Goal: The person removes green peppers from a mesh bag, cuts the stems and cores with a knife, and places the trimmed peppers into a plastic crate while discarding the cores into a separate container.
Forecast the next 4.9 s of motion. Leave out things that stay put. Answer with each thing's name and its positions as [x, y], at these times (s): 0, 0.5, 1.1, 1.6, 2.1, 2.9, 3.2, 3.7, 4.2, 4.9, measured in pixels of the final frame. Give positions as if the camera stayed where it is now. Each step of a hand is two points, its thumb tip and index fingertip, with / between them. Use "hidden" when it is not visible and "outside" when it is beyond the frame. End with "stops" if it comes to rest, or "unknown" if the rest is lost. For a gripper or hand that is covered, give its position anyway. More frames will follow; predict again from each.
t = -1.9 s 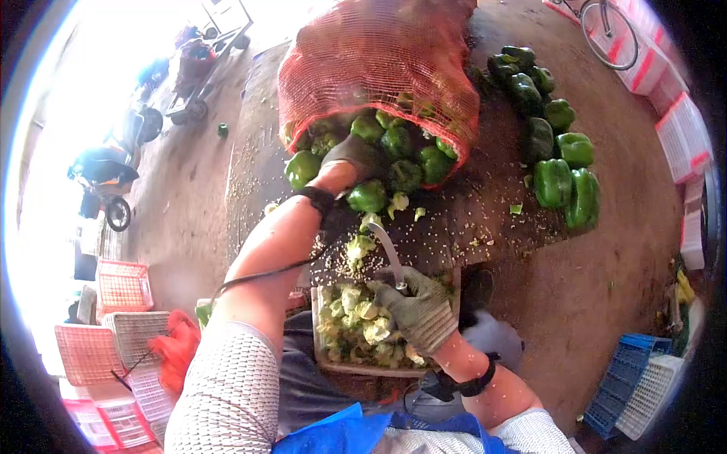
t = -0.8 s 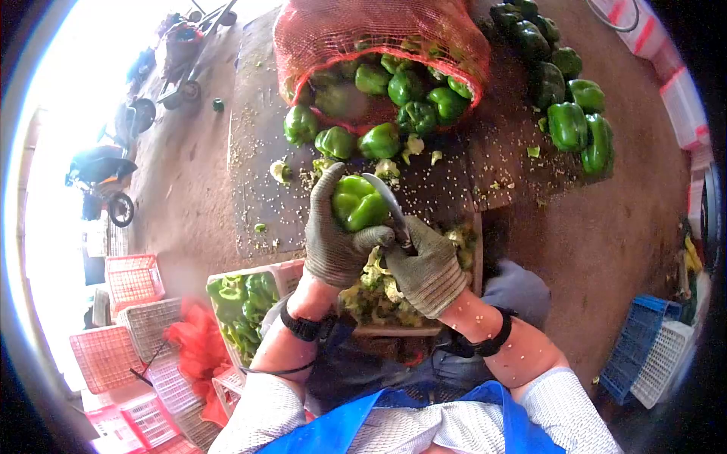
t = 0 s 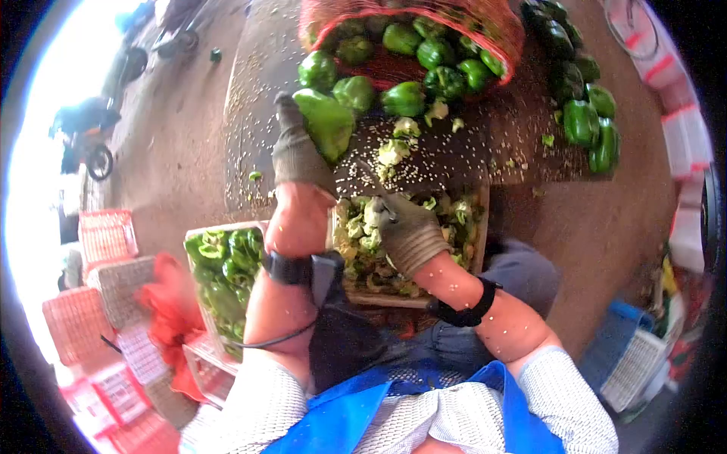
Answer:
curved knife: [377, 187] [432, 157] [481, 128] [446, 147] [416, 165] [469, 155] [485, 140] [465, 127] [479, 130] [412, 192]
green bell pepper: [325, 123] [402, 174] [429, 180] [445, 189] [402, 205] [436, 187] [448, 184] [417, 165] [436, 169] [385, 238]
left hand: [286, 100]/[326, 99] [412, 176]/[391, 139] [331, 109]/[385, 108] [151, 281]/[168, 268] [260, 273]/[238, 271] [422, 220]/[424, 179] [446, 211]/[444, 179] [381, 137]/[386, 129] [366, 149]/[364, 145] [386, 266]/[382, 219]
right hand: [385, 216]/[379, 204] [389, 205]/[405, 154] [447, 178]/[431, 182] [470, 188]/[440, 193] [411, 202]/[405, 207] [448, 188]/[431, 180] [453, 162]/[437, 164] [423, 147]/[445, 109] [464, 138]/[435, 174] [403, 220]/[373, 218]

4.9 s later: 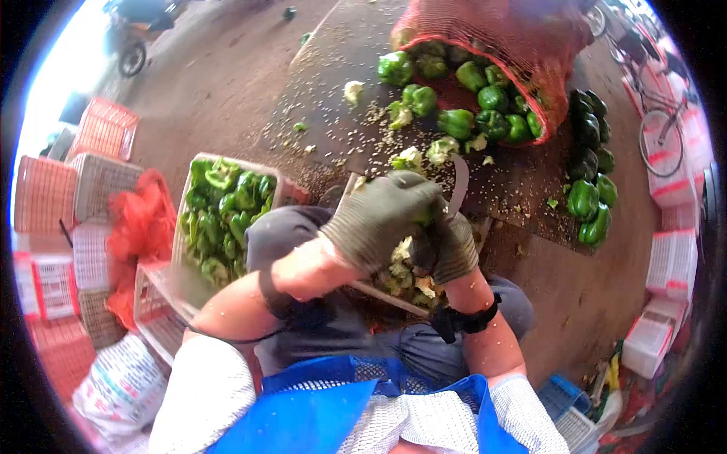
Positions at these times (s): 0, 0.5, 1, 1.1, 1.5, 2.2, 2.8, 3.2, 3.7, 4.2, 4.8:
curved knife: [460, 184] [441, 201] [443, 193] [443, 191] [455, 185] [471, 183] [443, 187] [487, 178] [485, 171] [474, 163] [513, 170]
green bell pepper: [427, 211] [235, 235] hidden hidden hidden hidden hidden hidden hidden hidden hidden
green bell pepper: [419, 100] [419, 100] [419, 100] [419, 100] [419, 100] [448, 161] [456, 137] [423, 156] [459, 184] [449, 175] [467, 199]
left hand: [419, 234]/[435, 192] [234, 245]/[221, 226] [250, 240]/[247, 239] [256, 245]/[254, 243] [417, 91]/[395, 90] [476, 200]/[455, 134] [478, 155]/[460, 108] [413, 106]/[440, 145] [489, 193]/[467, 155] [453, 140]/[461, 157] [342, 67]/[391, 91]
right hand: [445, 203]/[419, 193] [420, 219]/[400, 223] [416, 214]/[405, 217] [420, 210]/[409, 214] [433, 200]/[426, 200] [450, 204]/[444, 192] [426, 195]/[421, 194] [451, 198]/[476, 159] [445, 195]/[464, 177] [450, 183]/[462, 174] [470, 185]/[469, 174]

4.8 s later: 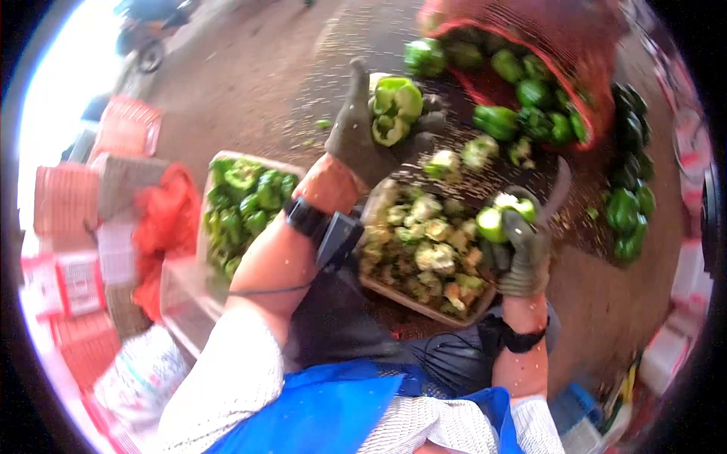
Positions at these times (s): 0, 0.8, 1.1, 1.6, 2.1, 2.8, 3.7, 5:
curved knife: [559, 190] [506, 198] [507, 196] [521, 208] [536, 202] [538, 189] [501, 219] [509, 222]
green bell pepper: [505, 219] [472, 226] [468, 223] [489, 230] [490, 242] [501, 219] [474, 244] [481, 262]
left hand: [359, 63]/[420, 91] [253, 223]/[227, 220] [234, 217]/[226, 216] [472, 258]/[485, 229] [493, 253]/[494, 238] [455, 235]/[463, 220] [468, 254]/[481, 250] [475, 276]/[480, 279]
right hand: [511, 207]/[509, 189] [470, 218]/[467, 214] [469, 220]/[469, 206] [479, 236]/[480, 215] [501, 234]/[494, 213] [527, 203]/[494, 193] [458, 262]/[469, 214] [473, 266]/[468, 240]

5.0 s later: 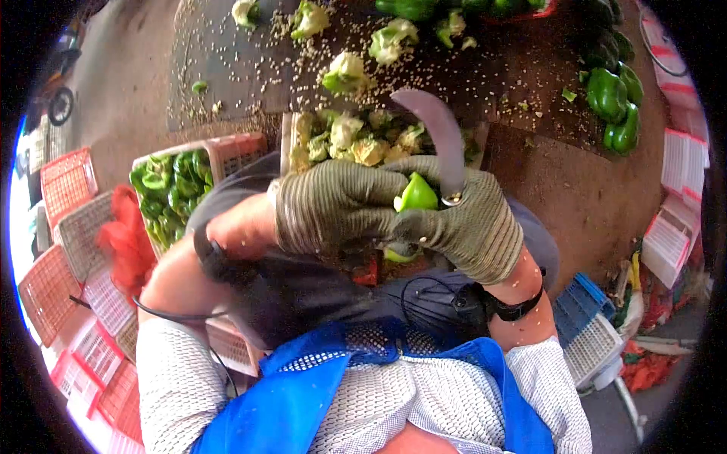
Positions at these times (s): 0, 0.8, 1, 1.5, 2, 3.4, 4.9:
curved knife: [444, 136] [415, 124] [413, 119] [380, 256] [416, 158] [271, 273] [482, 155]
green bell pepper: [416, 204] [397, 170] [402, 161] [368, 279] [416, 198] hidden hidden
green bell pepper: outside outside outside outside outside outside [400, 121]
left hand: [409, 230]/[422, 226] [394, 205]/[413, 164] [396, 166]/[419, 160] [372, 288]/[382, 246] [397, 237]/[407, 225] [190, 236]/[177, 232] [436, 231]/[399, 31]
right hand: [390, 231]/[389, 174] [373, 205]/[375, 148] [385, 194]/[396, 156] [374, 346]/[342, 268] [403, 228]/[416, 183] [269, 318]/[276, 275] [437, 205]/[433, 179]

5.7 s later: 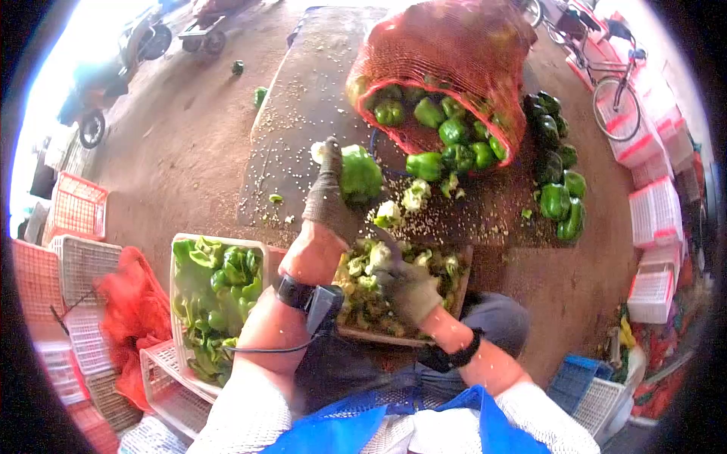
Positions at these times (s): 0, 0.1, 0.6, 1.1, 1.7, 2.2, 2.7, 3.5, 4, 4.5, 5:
curved knife: [390, 244] [429, 245] [462, 206] [450, 201] [500, 206] [440, 225] [453, 230] [481, 224] [444, 255] [462, 237] [474, 236]
green bell pepper: [358, 174] [367, 187] [433, 229] [416, 226] [461, 244] [414, 268] [424, 271] [439, 260] [434, 284] [435, 269] [442, 269]
left hand: [331, 145]/[361, 156] [342, 153]/[371, 168] [447, 223]/[431, 193] [407, 189]/[439, 202] [190, 193]/[236, 185] [236, 298]/[212, 307] [418, 299]/[412, 252] [466, 284]/[458, 245] [438, 324]/[456, 297] [445, 284]/[450, 256] [449, 279]/[448, 254]
right hand: [382, 278]/[378, 264] [405, 280]/[416, 235] [424, 247]/[451, 186] [433, 232]/[449, 200] [470, 249]/[463, 226] [423, 264]/[416, 240] [420, 276]/[415, 246] [459, 266]/[461, 209] [425, 298]/[423, 264] [451, 289]/[437, 223] [463, 289]/[453, 219]

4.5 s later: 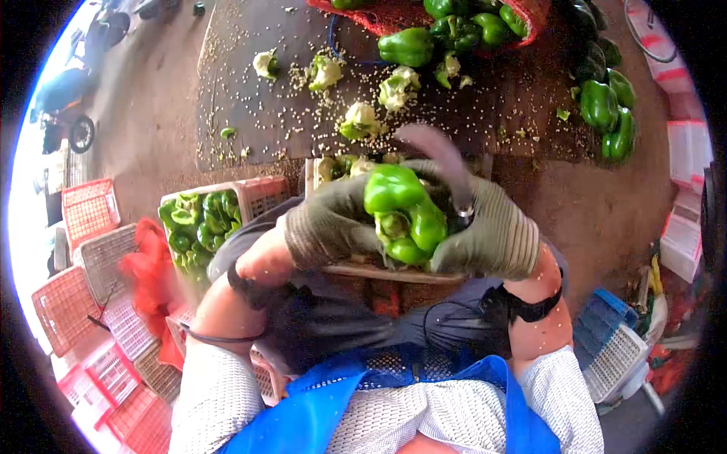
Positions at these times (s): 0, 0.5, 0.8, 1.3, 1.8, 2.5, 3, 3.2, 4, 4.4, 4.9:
curved knife: [446, 161] [470, 159] [438, 170] [411, 174] [416, 164] [428, 232] [463, 178] [472, 151] [300, 311] [251, 336] [399, 258]
green bell pepper: [406, 213] [423, 209] [413, 226] [388, 213] [367, 204] [402, 263] [435, 255] [438, 226] [240, 356] [219, 270] hidden
left hand: [410, 253]/[432, 190] [422, 241]/[433, 184] [427, 246]/[436, 207] [400, 224]/[407, 208] [414, 259]/[415, 198] [401, 300]/[420, 266] [418, 328]/[431, 267] [385, 243]/[376, 213] [270, 387]/[234, 358] [249, 261]/[244, 263] [198, 256]/[192, 246]
right hand: [418, 265]/[402, 135] [442, 265]/[430, 125] [419, 284]/[403, 160] [383, 237]/[372, 217] [395, 269]/[390, 210] [408, 321]/[396, 199] [423, 286]/[414, 219] [424, 233]/[423, 192] [305, 370]/[297, 288] [255, 364]/[261, 322] [362, 309]/[356, 279]

